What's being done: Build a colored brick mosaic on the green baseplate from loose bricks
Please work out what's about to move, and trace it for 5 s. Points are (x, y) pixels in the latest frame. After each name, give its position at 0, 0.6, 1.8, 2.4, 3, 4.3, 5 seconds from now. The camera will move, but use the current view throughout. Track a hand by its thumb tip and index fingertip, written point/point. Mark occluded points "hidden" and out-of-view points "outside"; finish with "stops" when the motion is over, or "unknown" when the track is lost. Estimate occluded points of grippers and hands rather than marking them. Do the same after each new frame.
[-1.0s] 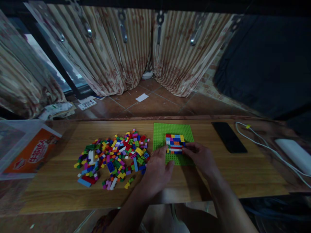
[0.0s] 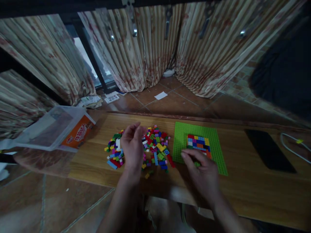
long red brick: (171, 161) (170, 159) (197, 157) (200, 153) stops
left hand: (144, 127)/(142, 124) (146, 128)/(146, 126) (192, 156)/(195, 158) (189, 153)/(193, 151) (190, 155)/(193, 152) (185, 151)/(188, 144) (188, 153)/(191, 147)
right hand: (184, 155)/(181, 153) (173, 165)/(171, 164) (203, 161)/(198, 163) (207, 156)/(202, 155) (207, 154)/(201, 153) (204, 147)/(210, 143) (201, 148)/(207, 144)

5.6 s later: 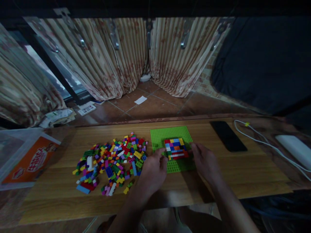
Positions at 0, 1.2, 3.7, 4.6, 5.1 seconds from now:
left hand: (165, 158)/(167, 150) (169, 158)/(176, 152) unknown
right hand: (192, 144)/(188, 147) (174, 156)/(170, 142) unknown

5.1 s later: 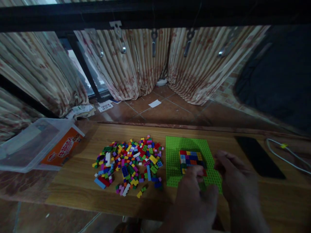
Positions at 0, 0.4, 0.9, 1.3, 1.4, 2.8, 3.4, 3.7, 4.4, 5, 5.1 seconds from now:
left hand: (212, 185)/(208, 171) (182, 163)/(177, 155) (191, 168)/(183, 155) (188, 166)/(179, 154) (186, 163)/(182, 155) (184, 171)/(183, 156) (182, 167)/(181, 153) (183, 166)/(182, 154) (165, 157)/(168, 149) (147, 161)/(159, 150) (148, 161)/(160, 152)
right hand: (217, 153)/(218, 154) (204, 160)/(203, 158) (199, 162)/(197, 162) (193, 160)/(190, 155) (191, 156)/(187, 152) (206, 153)/(202, 152) (214, 154)/(212, 153) (205, 154)/(202, 152) (198, 157)/(195, 153) stops

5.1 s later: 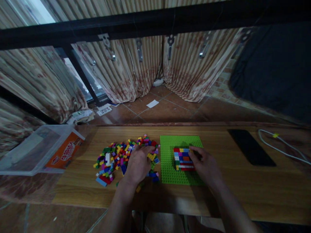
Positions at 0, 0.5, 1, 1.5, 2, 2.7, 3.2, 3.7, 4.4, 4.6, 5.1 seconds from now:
green baseplate with brick mosaic: (183, 159) (183, 159) (182, 160) (170, 160) (172, 161) (175, 162) stops
long yellow brick: (151, 157) (145, 150) (145, 148) (142, 146) (147, 147) (152, 154) (152, 152) (133, 150) hidden hidden hidden
left hand: (145, 158)/(156, 149) (140, 153)/(147, 144) (142, 152)/(147, 145) (140, 149)/(145, 143) (145, 150)/(150, 145) (148, 157)/(153, 154) (148, 155)/(156, 149) (130, 154)/(136, 145) (122, 161)/(132, 149) (122, 159)/(130, 146) (138, 149)/(143, 147)
right hand: (190, 152)/(189, 149) (189, 153)/(188, 149) (187, 154)/(187, 149) (175, 154)/(174, 149) (180, 155)/(178, 150) (182, 155)/(181, 150) (182, 154)/(181, 150) (168, 155)/(165, 153) (148, 147)/(146, 146) (147, 148)/(145, 148) (147, 151)/(144, 153)

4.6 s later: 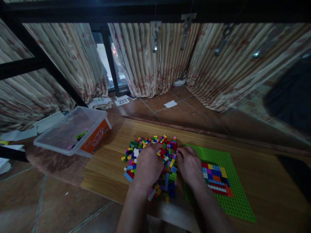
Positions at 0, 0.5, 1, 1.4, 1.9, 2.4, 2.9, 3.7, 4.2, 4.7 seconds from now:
small pink brick: hidden hidden (202, 167) (213, 167) (205, 161) (201, 163) stops
left hand: (154, 158)/(162, 146) (177, 153)/(180, 151) (208, 166)/(204, 163) (227, 169)/(215, 162) (197, 166)/(203, 166) (200, 169)/(206, 170) (202, 172)/(203, 169) (191, 161)/(194, 155) (172, 145)/(173, 141) (175, 146)/(177, 143)
right hand: (178, 152)/(175, 151) (185, 158)/(180, 158) (205, 169)/(202, 168) (221, 171)/(214, 168) (210, 161)/(206, 162) (207, 162)/(203, 164) (206, 162)/(201, 165) (205, 162)/(201, 162) (180, 184)/(180, 188) (178, 183)/(173, 185)

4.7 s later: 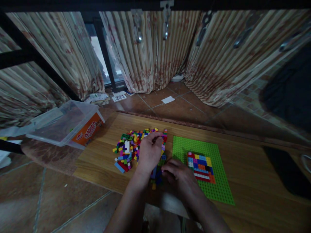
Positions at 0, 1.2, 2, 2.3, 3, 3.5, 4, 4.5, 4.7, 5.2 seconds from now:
left hand: (162, 137)/(165, 135) (189, 162)/(194, 156) (191, 164)/(194, 157) (191, 164)/(193, 157) (191, 164)/(193, 157) (191, 163)/(193, 158) (193, 165)/(193, 158) stops
right hand: (166, 172)/(161, 174) (195, 152)/(190, 154) stops

